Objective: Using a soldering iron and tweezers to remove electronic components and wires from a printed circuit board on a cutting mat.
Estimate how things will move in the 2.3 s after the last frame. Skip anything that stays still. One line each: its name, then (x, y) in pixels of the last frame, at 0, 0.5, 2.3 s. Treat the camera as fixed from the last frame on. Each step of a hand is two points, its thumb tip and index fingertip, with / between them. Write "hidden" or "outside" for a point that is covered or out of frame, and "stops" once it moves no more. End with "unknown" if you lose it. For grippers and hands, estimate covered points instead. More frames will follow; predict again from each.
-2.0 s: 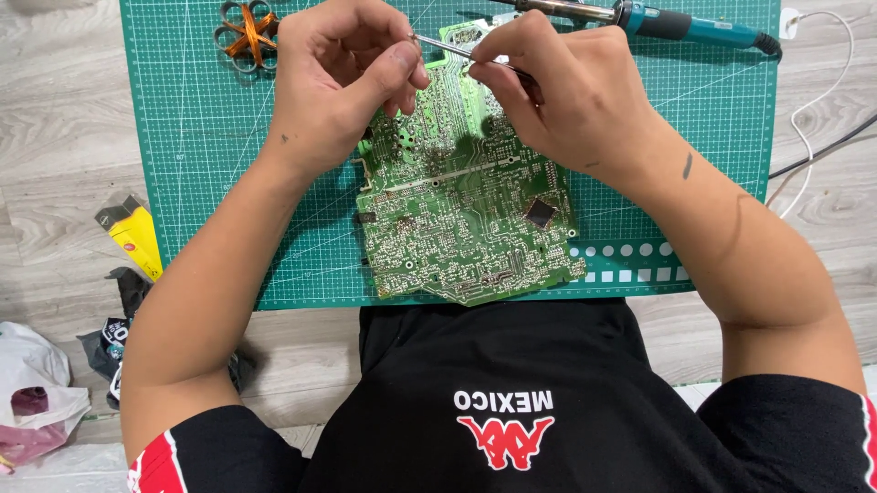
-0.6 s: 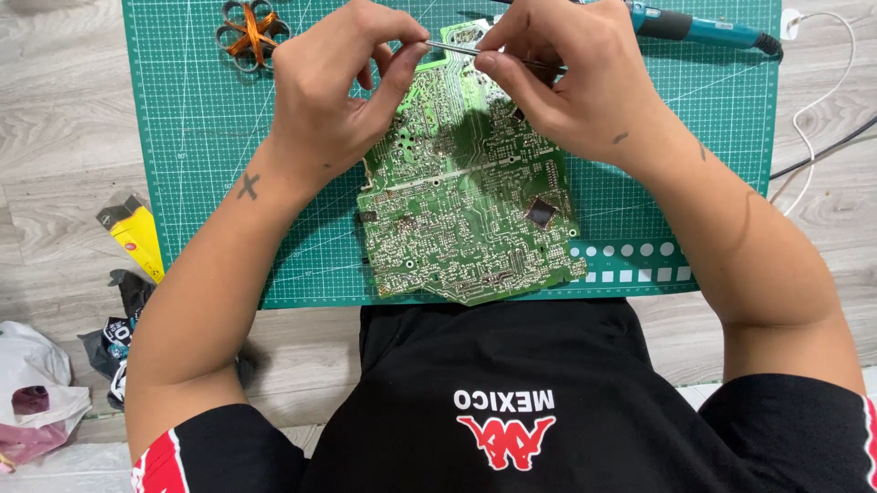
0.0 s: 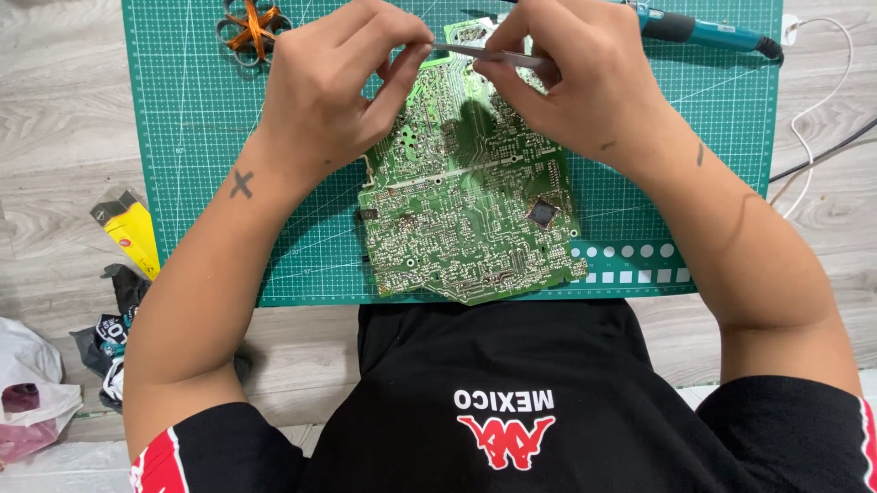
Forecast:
metal tweezers: (491, 55) (479, 57) (412, 43)
left hand: (426, 44)/(423, 45) (428, 44)/(420, 45) (399, 79)/(396, 81)
right hand: (475, 63)/(501, 49) (478, 53)/(488, 59) (420, 14)/(409, 28)

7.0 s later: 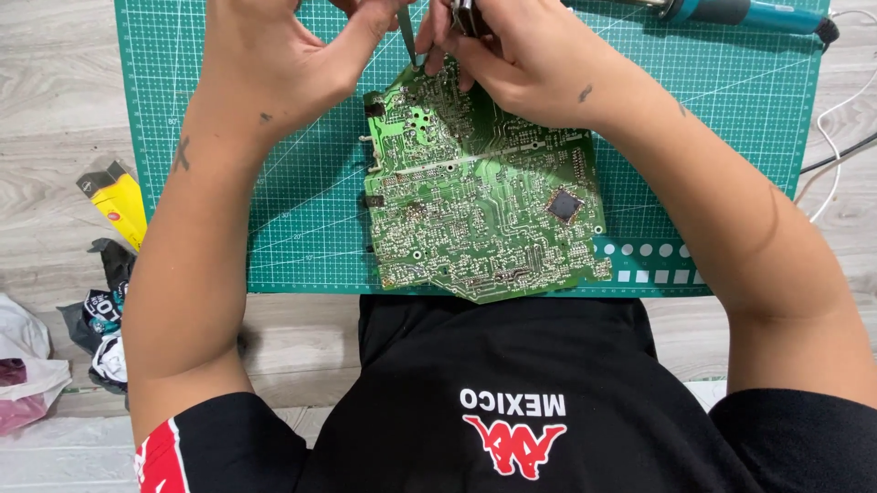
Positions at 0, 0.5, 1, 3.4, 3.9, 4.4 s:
metal tweezers: hidden hidden (402, 34) (413, 6) (417, 45) (436, 19)

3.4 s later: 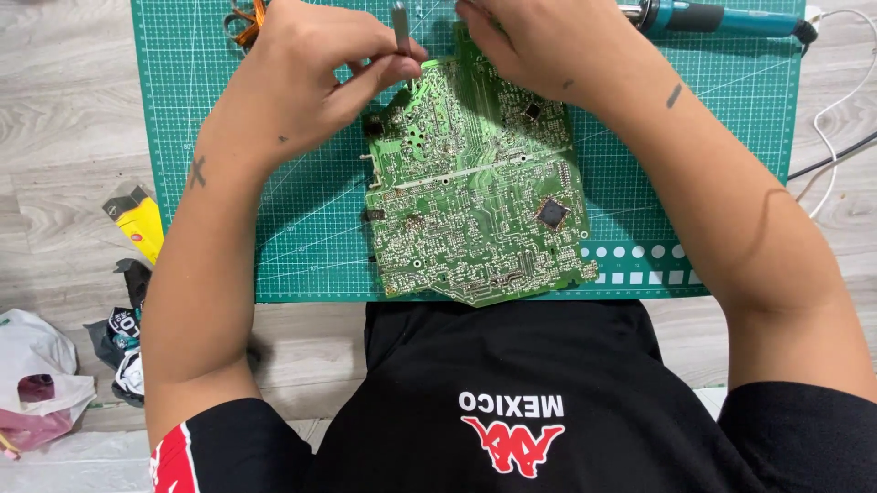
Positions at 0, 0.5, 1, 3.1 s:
metal tweezers: (401, 33) (407, 67) (419, 44) outside
green printed circuit board: (474, 183) (474, 184) (472, 180) (477, 156)
left hand: (417, 70)/(406, 68) (411, 121)/(362, 125) (416, 120)/(341, 140) (357, 210)/(290, 243)

